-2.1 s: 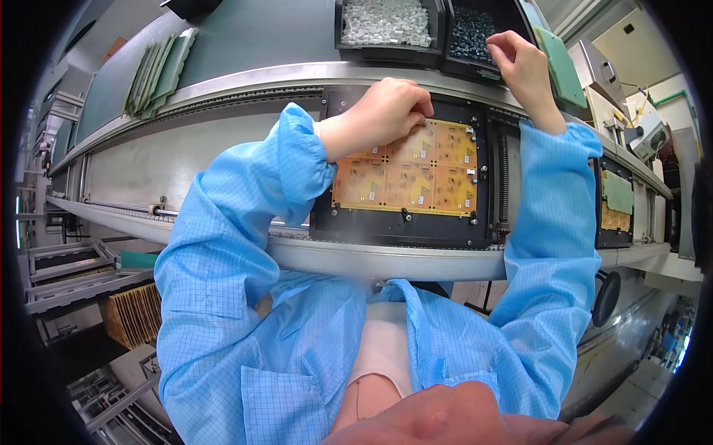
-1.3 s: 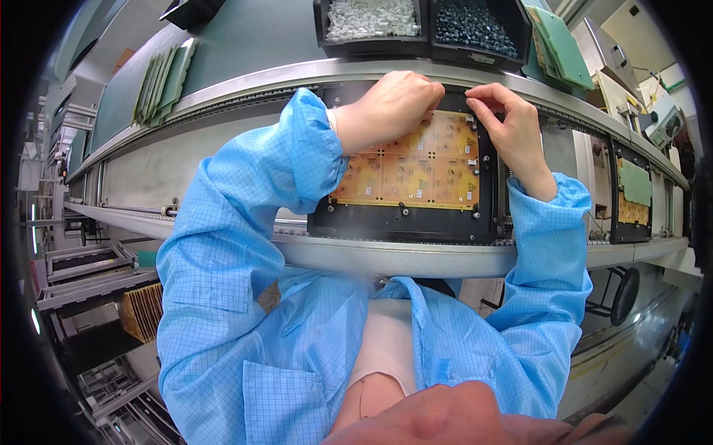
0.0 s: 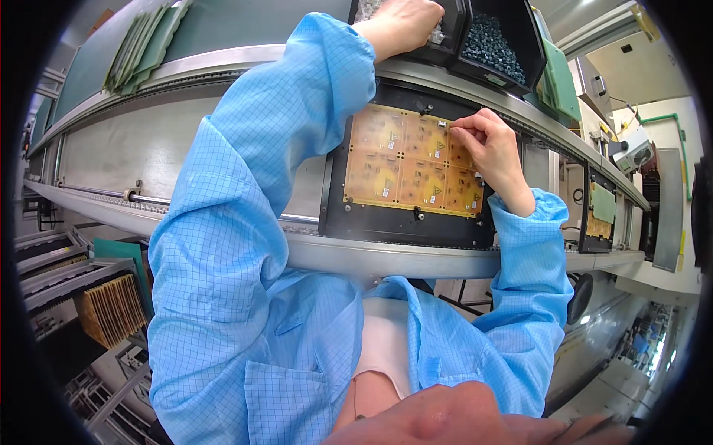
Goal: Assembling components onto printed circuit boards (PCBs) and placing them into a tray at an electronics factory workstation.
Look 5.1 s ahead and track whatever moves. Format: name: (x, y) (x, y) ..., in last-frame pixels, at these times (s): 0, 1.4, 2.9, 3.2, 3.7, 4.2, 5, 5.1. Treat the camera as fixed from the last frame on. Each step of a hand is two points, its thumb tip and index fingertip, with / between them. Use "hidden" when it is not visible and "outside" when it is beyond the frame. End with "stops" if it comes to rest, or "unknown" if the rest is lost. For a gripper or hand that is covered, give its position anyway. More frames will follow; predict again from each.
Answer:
small dark blue component: hidden hidden (450, 120) (448, 121) (447, 123) (453, 125) (460, 176) (459, 176)
left hand: (428, 25)/(425, 24) (419, 22)/(422, 17) (417, 155)/(413, 144) (408, 153)/(408, 147) (409, 153)/(406, 150) (411, 154)/(416, 151) (407, 10)/(402, 9) (405, 11)/(400, 8)
right hand: (457, 130)/(457, 124) (496, 55)/(493, 46) (457, 122)/(450, 115) (455, 123)/(448, 116) (452, 127)/(446, 118) (460, 130)/(452, 125) (467, 177)/(459, 168) (465, 178)/(459, 169)

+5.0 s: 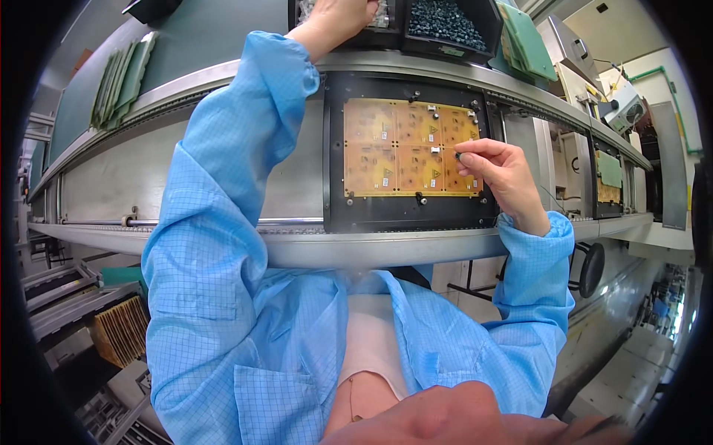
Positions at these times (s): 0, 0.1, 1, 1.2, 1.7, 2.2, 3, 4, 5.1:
small white connector: hidden hidden hidden hidden hidden hidden (390, 106) (407, 102) (407, 102)
left hand: outside (379, 0)/outside (374, 54)/(367, 59) (372, 61)/(367, 66) (372, 65)/(363, 70) (379, 115)/(375, 111) (385, 108)/(383, 103) (379, 49)/(377, 47) (379, 112)/(387, 109)
right hand: (466, 156)/(457, 148) (464, 158)/(456, 150) (467, 159)/(464, 153) (467, 158)/(466, 153) (470, 159)/(469, 154) (466, 159)/(469, 155) (450, 33)/(452, 28) (445, 64)/(446, 72) (448, 118)/(445, 109)

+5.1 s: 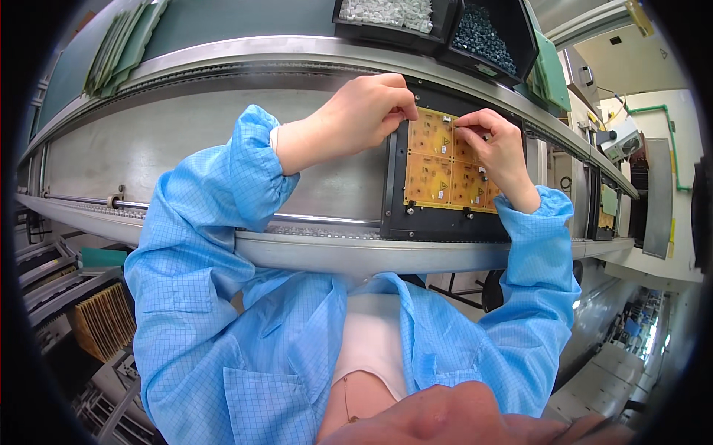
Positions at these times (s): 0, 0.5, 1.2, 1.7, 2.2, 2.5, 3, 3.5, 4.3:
black carrier tray with orange circuit board: (457, 162) (457, 162) (457, 162) (457, 162) (457, 162) (470, 165) (458, 164) (415, 161) (415, 161)
black bin of white connectors: (390, 18) (390, 18) (390, 18) (390, 18) (390, 18) (390, 18) (390, 18) outside outside
black bin of dark blue components: (488, 39) (488, 39) (488, 39) (488, 39) (488, 39) (488, 39) (468, 25) (419, 8) (385, 9)
small dark blue component: (455, 125) (452, 125) (455, 126) (457, 127) (459, 126) (399, 122) stops
left hand: (401, 117)/(409, 115) (407, 106)/(414, 104) (413, 110)/(412, 104) (422, 134)/(416, 123) (404, 146)/(416, 142) (397, 157)/(411, 153) (374, 155)/(390, 151) (311, 148)/(323, 142) (266, 107)/(271, 102)
right hand: (461, 130)/(459, 121) (466, 130)/(461, 122) (470, 132)/(466, 124) (473, 132)/(468, 125) (470, 129)/(470, 122) (516, 53)/(535, 42) (493, 39)/(502, 38) (450, 11)/(465, 16) (391, 284)/(387, 292)

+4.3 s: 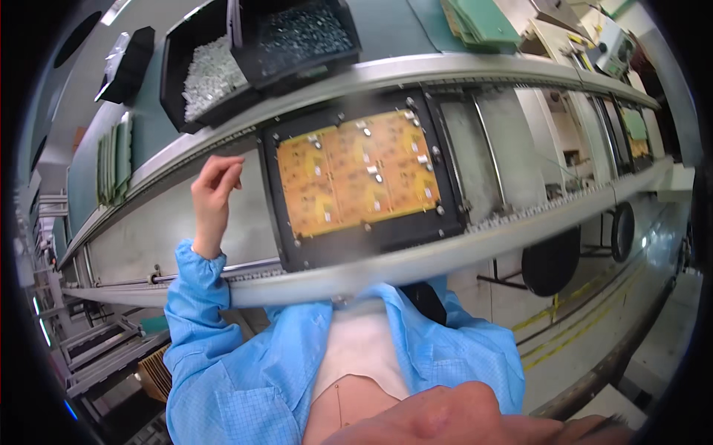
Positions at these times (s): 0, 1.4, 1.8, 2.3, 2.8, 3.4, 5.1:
black bin of white connectors: (208, 72) (233, 56) (271, 31) (258, 37) stops
black bin of dark blue components: (299, 36) (311, 21) (362, 5) (346, 16) stops
left hand: (239, 170)/(242, 164) (203, 97)/(195, 96) (236, 68)/(230, 71) (237, 76)/(237, 74) (325, 120)/(332, 112) (328, 148)/(331, 140) (349, 167)/(352, 156)
right hand: (441, 285)/(440, 293) (369, 24)/(380, 13) (419, 16)/(429, 15) (372, 31)/(369, 28) (360, 30)/(358, 25) (369, 72)/(359, 69) (387, 122)/(374, 120)

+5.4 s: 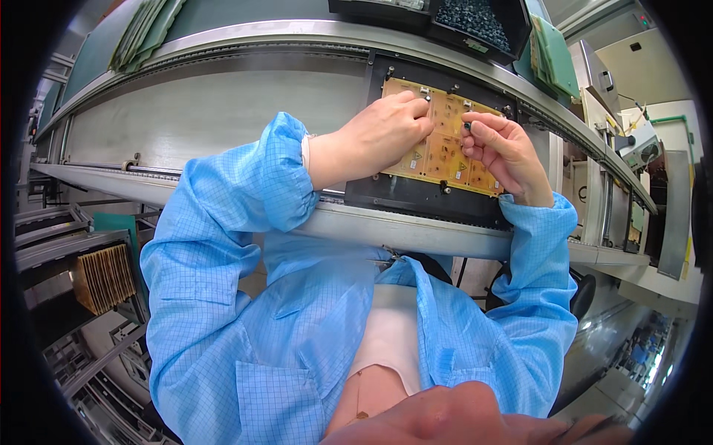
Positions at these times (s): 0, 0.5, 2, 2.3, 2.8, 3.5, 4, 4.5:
black carrier tray with orange circuit board: (446, 142) (446, 142) (471, 146) (476, 151) (459, 144) (414, 142) stops
green notched cover plate: hidden hidden (141, 32) (143, 27) (149, 26) (280, 37) (431, 60) (466, 43)
small dark blue component: (468, 126) (417, 133) hidden hidden hidden (370, 129) stops
left hand: (411, 136)/(418, 130) (379, 96)/(392, 91) (129, 38)/(117, 47) (133, 39)/(129, 45) (162, 41)/(156, 41) (183, 17)/(198, 21) (400, 17)/(402, 11) (438, 45)/(455, 36)
right hand: (478, 125)/(462, 117) (446, 145)/(442, 136) (540, 152)/(531, 161) (546, 155)/(532, 164) (532, 150)/(520, 156) (477, 109)/(488, 87) (512, 80)/(506, 55) (558, 67)/(550, 28)

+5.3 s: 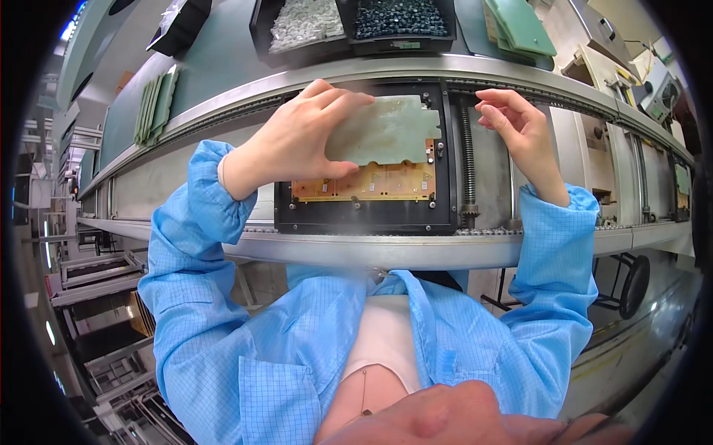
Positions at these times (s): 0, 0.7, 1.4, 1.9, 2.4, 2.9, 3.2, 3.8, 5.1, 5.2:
green notched cover plate: (377, 131) (386, 135) (397, 139) (397, 137) (405, 140) (397, 142) (398, 139) (400, 134) hidden hidden
left hand: (347, 161)/(372, 102) (364, 165)/(381, 109) (374, 168)/(390, 112) (376, 169)/(390, 110) (389, 172)/(396, 113) (350, 170)/(345, 112) (338, 164)/(341, 114) (312, 155)/(316, 128) (227, 381)/(223, 379) (249, 429)/(246, 431)
right hand: (485, 108)/(478, 95) (478, 122)/(471, 111) (466, 165)/(466, 148) (463, 159)/(468, 152) (481, 153)/(482, 146) (457, 176)/(448, 112) (460, 174)/(453, 110) (448, 161)/(440, 111) (516, 121)/(505, 102) (488, 104)/(491, 93)

